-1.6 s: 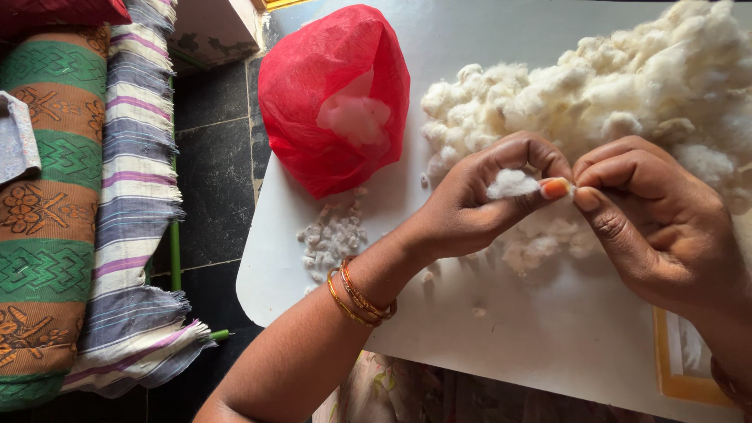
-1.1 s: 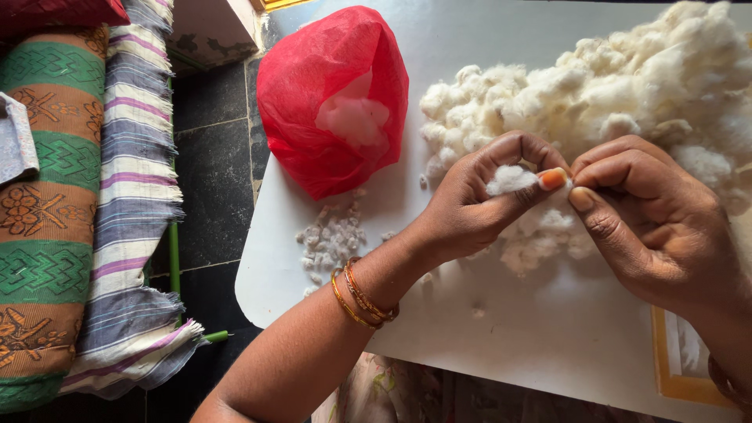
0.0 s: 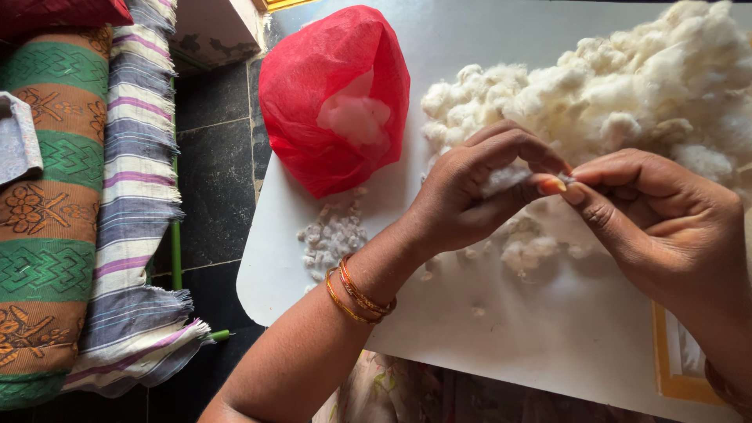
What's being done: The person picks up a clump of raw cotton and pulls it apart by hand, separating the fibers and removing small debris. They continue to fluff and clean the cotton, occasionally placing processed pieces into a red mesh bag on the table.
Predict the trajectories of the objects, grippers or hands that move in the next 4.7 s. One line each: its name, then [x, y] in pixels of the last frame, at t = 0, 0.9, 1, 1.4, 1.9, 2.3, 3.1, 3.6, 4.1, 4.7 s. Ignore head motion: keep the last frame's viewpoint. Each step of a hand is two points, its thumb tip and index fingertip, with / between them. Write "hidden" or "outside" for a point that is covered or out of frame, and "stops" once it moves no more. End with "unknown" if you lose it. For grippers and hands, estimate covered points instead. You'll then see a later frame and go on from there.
small clump of raw cotton: [510, 179] [514, 185] [514, 183] [552, 189] [513, 178] [489, 156] [574, 198] [564, 170] [559, 178] [510, 169]
left hand: [553, 188]/[548, 173] [541, 190]/[547, 169] [539, 185]/[541, 171] [547, 177]/[541, 170] [555, 192]/[557, 189] [529, 159]/[537, 167] [548, 216]/[556, 179] [539, 171]/[536, 168] [554, 181]/[559, 140] [548, 182]/[541, 173]
right hand: [575, 202]/[570, 181] [575, 204]/[569, 190] [578, 202]/[572, 189] [584, 196]/[579, 165] [574, 204]/[569, 191] [574, 221]/[568, 214] [604, 184]/[614, 150] [582, 197]/[587, 178] [585, 190]/[583, 182] [578, 195]/[587, 175]

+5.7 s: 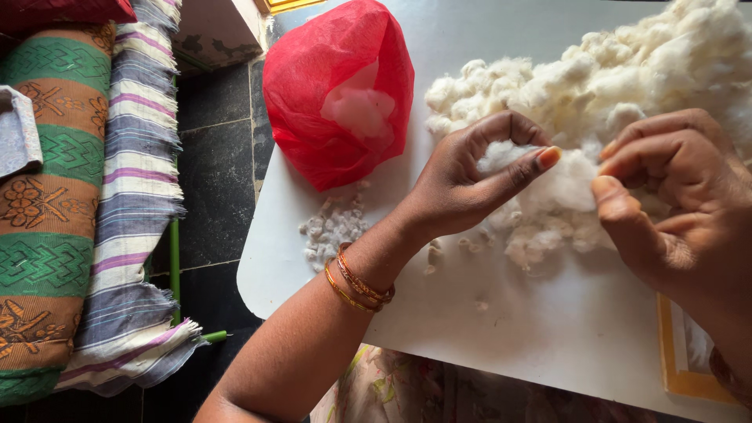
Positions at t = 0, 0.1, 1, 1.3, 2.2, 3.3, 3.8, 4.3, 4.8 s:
small clump of raw cotton: [557, 176] [557, 176] [509, 163] [548, 165] [506, 160] [515, 161] [506, 160] [502, 152] [514, 160]
left hand: [548, 164]/[540, 159] [548, 167]/[543, 159] [553, 168]/[549, 162] [537, 147]/[539, 143] [552, 168]/[548, 162] [553, 175]/[559, 161] [554, 172]/[549, 165] [548, 160]/[544, 158] [554, 178]/[564, 152]
right hand: [594, 189]/[616, 179] [582, 193]/[610, 165] [590, 185]/[595, 170] [609, 177]/[612, 160] [583, 185]/[585, 169] [581, 183]/[582, 167] [583, 188]/[584, 171] [591, 188]/[591, 167] [582, 186]/[580, 171]

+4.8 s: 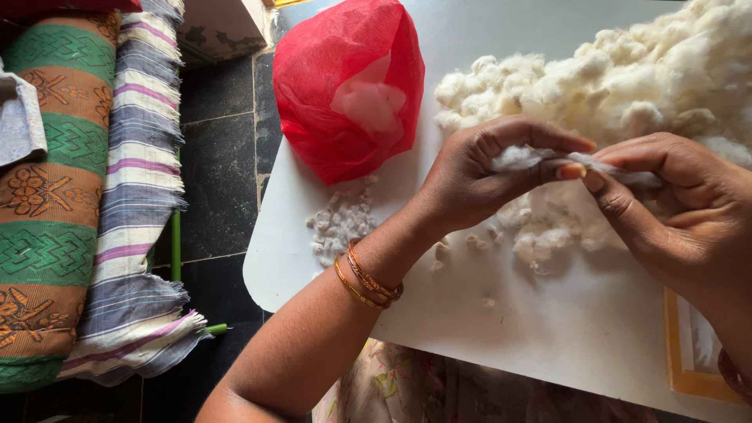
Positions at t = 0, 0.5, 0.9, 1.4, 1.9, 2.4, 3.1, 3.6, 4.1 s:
small clump of raw cotton: [526, 157] [519, 157] [518, 156] [507, 145] [519, 160] [520, 159] stops
left hand: [567, 177]/[577, 150] [570, 164]/[564, 161] [570, 164]/[568, 163] [555, 149]/[555, 150] [563, 175]/[556, 176] [568, 171]/[560, 173] [563, 168]/[557, 170] [563, 166]/[557, 166] [564, 162]/[568, 160]
right hand: [595, 186]/[593, 170] [601, 185]/[598, 173] [602, 186]/[598, 181] [602, 195]/[612, 197] [591, 189]/[587, 172] [605, 186]/[596, 180] [610, 183]/[593, 159] [622, 179]/[613, 165] [605, 194]/[590, 169]

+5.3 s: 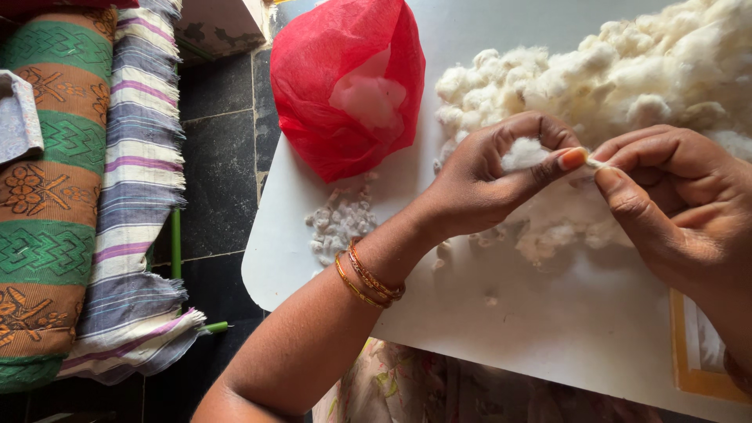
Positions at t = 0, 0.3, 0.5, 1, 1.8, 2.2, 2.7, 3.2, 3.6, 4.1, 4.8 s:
small clump of raw cotton: [526, 154] [527, 154] [522, 148] [526, 150] [532, 163] [527, 155] [526, 155] [521, 149] [517, 146] [531, 160] [570, 209]
left hand: [575, 165]/[568, 165] [575, 163]/[568, 168] [564, 156]/[574, 156] [574, 160]/[579, 158] [580, 174]/[571, 162] [576, 166]/[576, 165] [575, 169]/[575, 162] [557, 153]/[577, 154] [562, 153]/[573, 155] [578, 173]/[580, 175] [536, 117]/[529, 120]
right hand: [612, 182]/[611, 171] [614, 186]/[614, 176] [620, 190]/[618, 178] [593, 184]/[601, 161] [592, 187]/[597, 177] [602, 184]/[602, 178] [593, 179]/[589, 172] [591, 194]/[590, 186] [600, 186]/[599, 165] [594, 193]/[584, 174] [626, 181]/[623, 180]

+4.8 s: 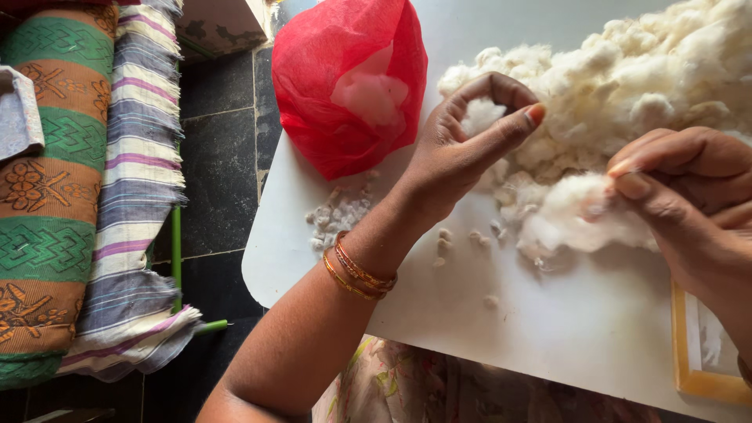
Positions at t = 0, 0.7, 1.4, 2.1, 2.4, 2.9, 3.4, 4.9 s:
small clump of raw cotton: [571, 209] [602, 144] [565, 160] [592, 152] [582, 157] [566, 153] [572, 158] [568, 162]
left hand: [537, 117]/[530, 120] [546, 131]/[558, 126] [564, 181]/[585, 142] [549, 168]/[555, 133] [553, 163]/[556, 125] [567, 174]/[567, 128] [572, 178]/[580, 149] [581, 189]/[570, 130]
right hand: [627, 182]/[624, 181] [666, 171]/[689, 137] [652, 167]/[662, 133] [674, 154]/[688, 146] [674, 164]/[673, 152] [613, 176]/[626, 157] [641, 167]/[642, 153] [635, 168]/[646, 139]

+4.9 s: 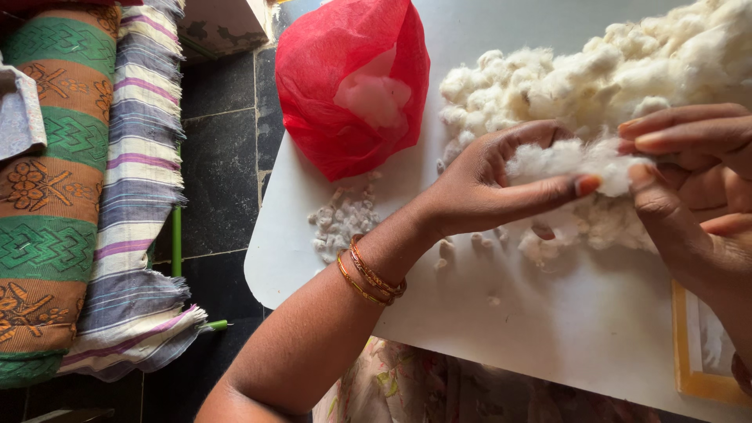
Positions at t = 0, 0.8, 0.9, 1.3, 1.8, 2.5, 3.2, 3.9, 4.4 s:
small clump of raw cotton: [571, 162] [568, 158] [567, 159] [569, 152] [561, 157] [545, 154] [543, 150] [542, 144] [547, 147]
left hand: [584, 189]/[573, 130] [570, 186]/[565, 152] [572, 183]/[569, 145] [569, 180]/[572, 158] [591, 195]/[588, 114] [580, 172]/[573, 159] [574, 169]/[570, 155] [576, 156]/[578, 155] [578, 163]/[576, 161]
right hand: [639, 168]/[650, 139] [636, 173]/[647, 161] [644, 168]/[652, 157] [633, 180]/[645, 149] [615, 186]/[623, 163] [618, 176]/[620, 166] [600, 186]/[611, 166] [605, 184]/[607, 170] [609, 180]/[629, 160]

